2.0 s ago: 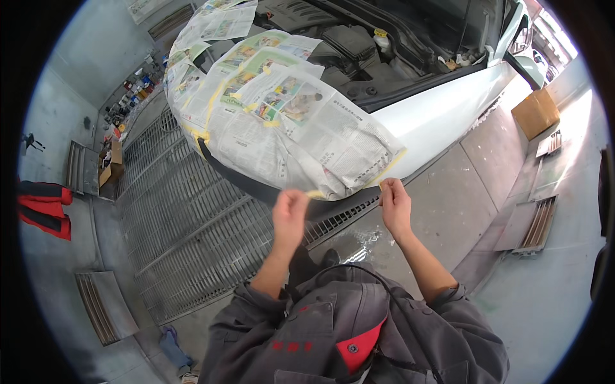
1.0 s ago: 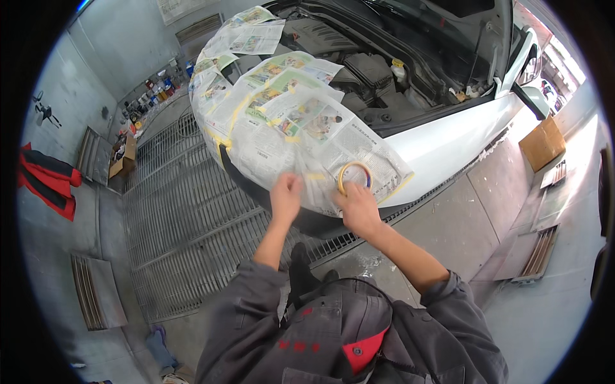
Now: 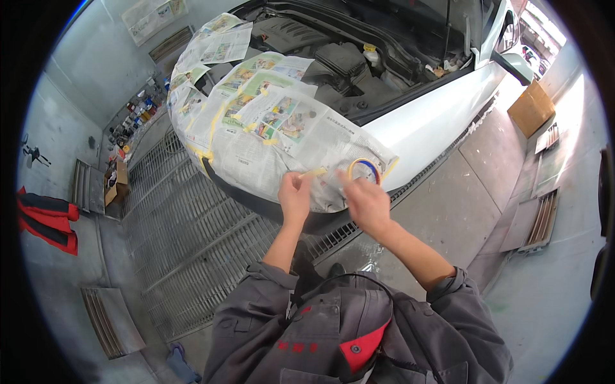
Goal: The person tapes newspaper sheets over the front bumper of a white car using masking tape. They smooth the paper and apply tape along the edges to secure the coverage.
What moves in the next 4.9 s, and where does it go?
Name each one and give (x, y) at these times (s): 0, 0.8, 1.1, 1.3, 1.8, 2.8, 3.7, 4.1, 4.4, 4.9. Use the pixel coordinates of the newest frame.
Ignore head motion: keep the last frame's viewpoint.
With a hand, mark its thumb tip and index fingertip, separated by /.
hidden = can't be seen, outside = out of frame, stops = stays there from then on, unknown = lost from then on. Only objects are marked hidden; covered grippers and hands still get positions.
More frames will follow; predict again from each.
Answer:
roll of yellow masking tape: (364, 172) (340, 197) (334, 167) (337, 121) (345, 124) (360, 182) (344, 242) (357, 234) (328, 227) (335, 229)
left hand: (308, 175)/(303, 180) (323, 203)/(326, 195) (281, 178)/(278, 179) (269, 166)/(267, 170) (318, 166)/(306, 150) (309, 208)/(307, 202) (337, 240)/(335, 239) (312, 204)/(307, 205) (313, 194)/(304, 198) (304, 189)/(293, 193)
right hand: (350, 192)/(339, 176) (338, 224)/(323, 222) (333, 182)/(324, 173) (327, 138)/(329, 140) (333, 140)/(334, 141) (356, 200)/(348, 186) (347, 249)/(344, 232) (355, 223)/(354, 226) (324, 217)/(326, 222) (317, 200)/(316, 204)

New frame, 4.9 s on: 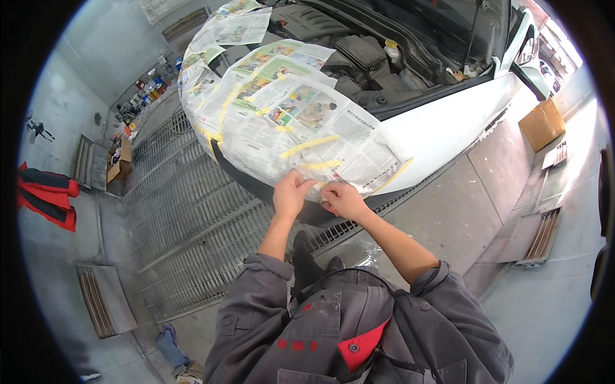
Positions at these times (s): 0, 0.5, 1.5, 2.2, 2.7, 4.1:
roll of yellow masking tape: (341, 224) (348, 227) (358, 208) (307, 272) hidden (120, 181)
left hand: (313, 182)/(301, 185) (340, 225)/(338, 224) (338, 183)/(325, 187) (302, 269)/(305, 267) (214, 292)/(218, 292) (124, 182)/(126, 185)
right hand: (325, 193)/(323, 197) (351, 231)/(346, 219) (348, 184)/(354, 195) (304, 277)/(299, 265) (211, 307)/(207, 306) (117, 187)/(117, 190)

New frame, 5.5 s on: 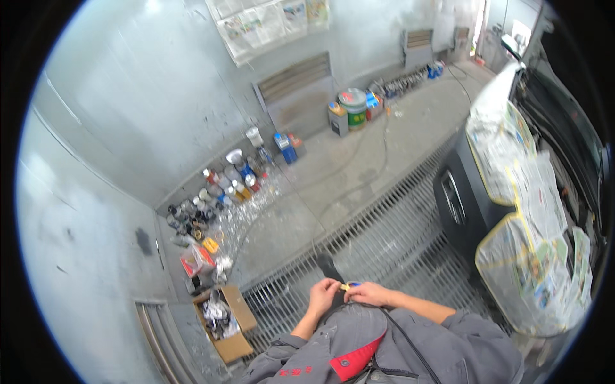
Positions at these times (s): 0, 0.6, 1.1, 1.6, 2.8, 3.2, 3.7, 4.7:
roll of yellow masking tape: (352, 286) hidden hidden hidden hidden hidden (353, 111) (380, 192)
newspaper sheet with taped edge: (269, 19) (269, 19) (263, 11) (263, 14) (271, 5) outside (294, 6) (357, 121)
left hand: (338, 283)/(338, 284) (254, 113)/(255, 113) (214, 31)/(210, 28) (208, 27)/(207, 27) outside outside (264, 3)/outside (239, 121)/(249, 115)
right hand: (351, 299)/(346, 301) (378, 215)/(378, 220) (368, 134)/(366, 137) (369, 140)/(368, 144) (373, 143)/(372, 146) (366, 143)/(362, 143) (343, 108)/(341, 108) (337, 181)/(345, 175)

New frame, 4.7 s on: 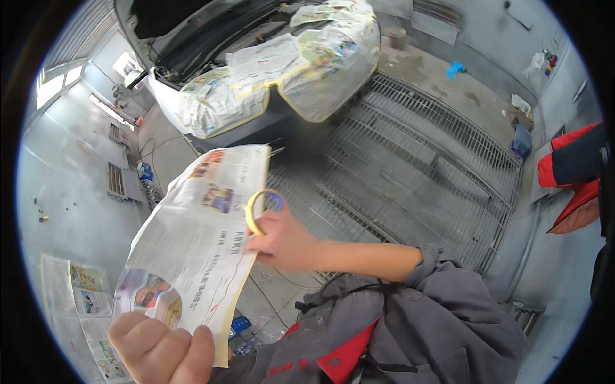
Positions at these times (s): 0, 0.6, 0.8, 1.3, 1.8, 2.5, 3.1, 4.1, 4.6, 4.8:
roll of yellow masking tape: (266, 211) (407, 139) (415, 117) (402, 82) (388, 67) (374, 87) (381, 93) stops
newspaper sheet with taped edge: (197, 245) (373, 127) (385, 96) (384, 71) (372, 96) (361, 127) (361, 132) (364, 133) (367, 124) (370, 121)
left hand: (210, 344)/(202, 328) (390, 73)/(372, 55) (380, 39)/(364, 30) (383, 18)/(367, 22) (344, 112)/(342, 111) (351, 124)/(347, 122) (344, 114)/(343, 116) (323, 125)/(323, 130) (344, 119)/(338, 122) (353, 111)/(346, 112)
right hand: (260, 257)/(254, 248) (407, 164)/(406, 160) (421, 138)/(420, 136) (412, 94)/(411, 93) (394, 78)/(394, 78) (379, 99)/(378, 97) (385, 105)/(384, 103) stops

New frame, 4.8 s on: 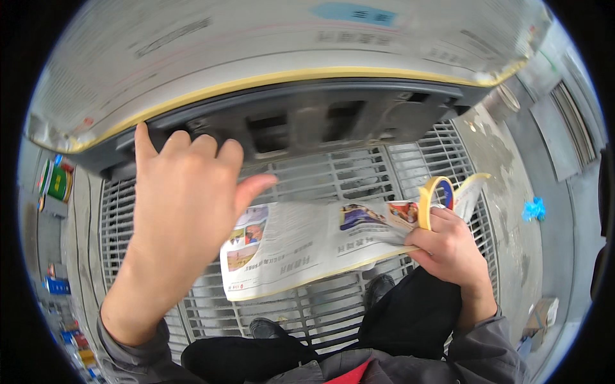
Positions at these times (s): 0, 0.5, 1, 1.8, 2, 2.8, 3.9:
roll of yellow masking tape: (437, 200) (433, 200) (428, 194) (419, 184) (420, 183) (472, 169) (536, 141)
newspaper sheet with taped edge: (322, 245) (397, 248) (367, 253) (312, 236) (310, 239) (331, 253) (336, 235)
left hand: (255, 180)/(217, 165) (417, 160)/(397, 140) (478, 138)/(481, 132) (166, 116)/(128, 139) (121, 133)/(96, 156) (235, 234)/(242, 226) (165, 245)/(175, 233)
right hand: (411, 255)/(415, 246) (412, 247)/(415, 238) (415, 232)/(416, 225) (403, 228)/(406, 222) (402, 228)/(407, 223) (438, 221)/(446, 215) (485, 156)/(490, 137)

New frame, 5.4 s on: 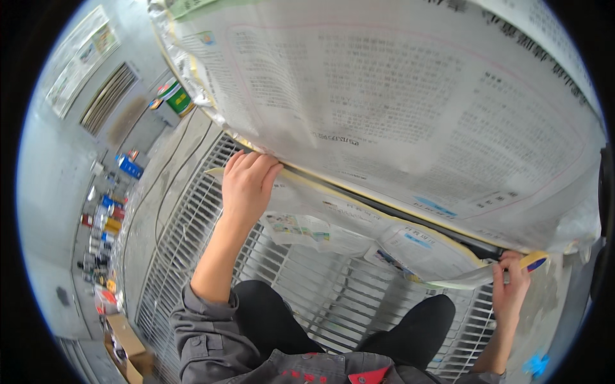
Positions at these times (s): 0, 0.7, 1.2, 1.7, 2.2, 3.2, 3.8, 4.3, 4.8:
newspaper sheet with taped edge: (360, 230) (358, 221) (362, 225) (368, 221) (368, 221) (370, 223) (371, 223) (376, 227) (379, 231)
left hand: (279, 166)/(276, 163) (281, 167)/(279, 162) (282, 167)/(278, 160) (282, 166)/(278, 159) (282, 164)/(276, 152) (271, 182)/(285, 167) (276, 185)/(289, 171) (279, 181)/(292, 168) (288, 188)/(302, 175)
right hand: (497, 268)/(503, 269) (503, 274)/(508, 274) (501, 285)/(508, 285) (499, 282)/(506, 282) (498, 283)/(506, 284) (498, 280)/(506, 282) (504, 269)/(509, 274) stops

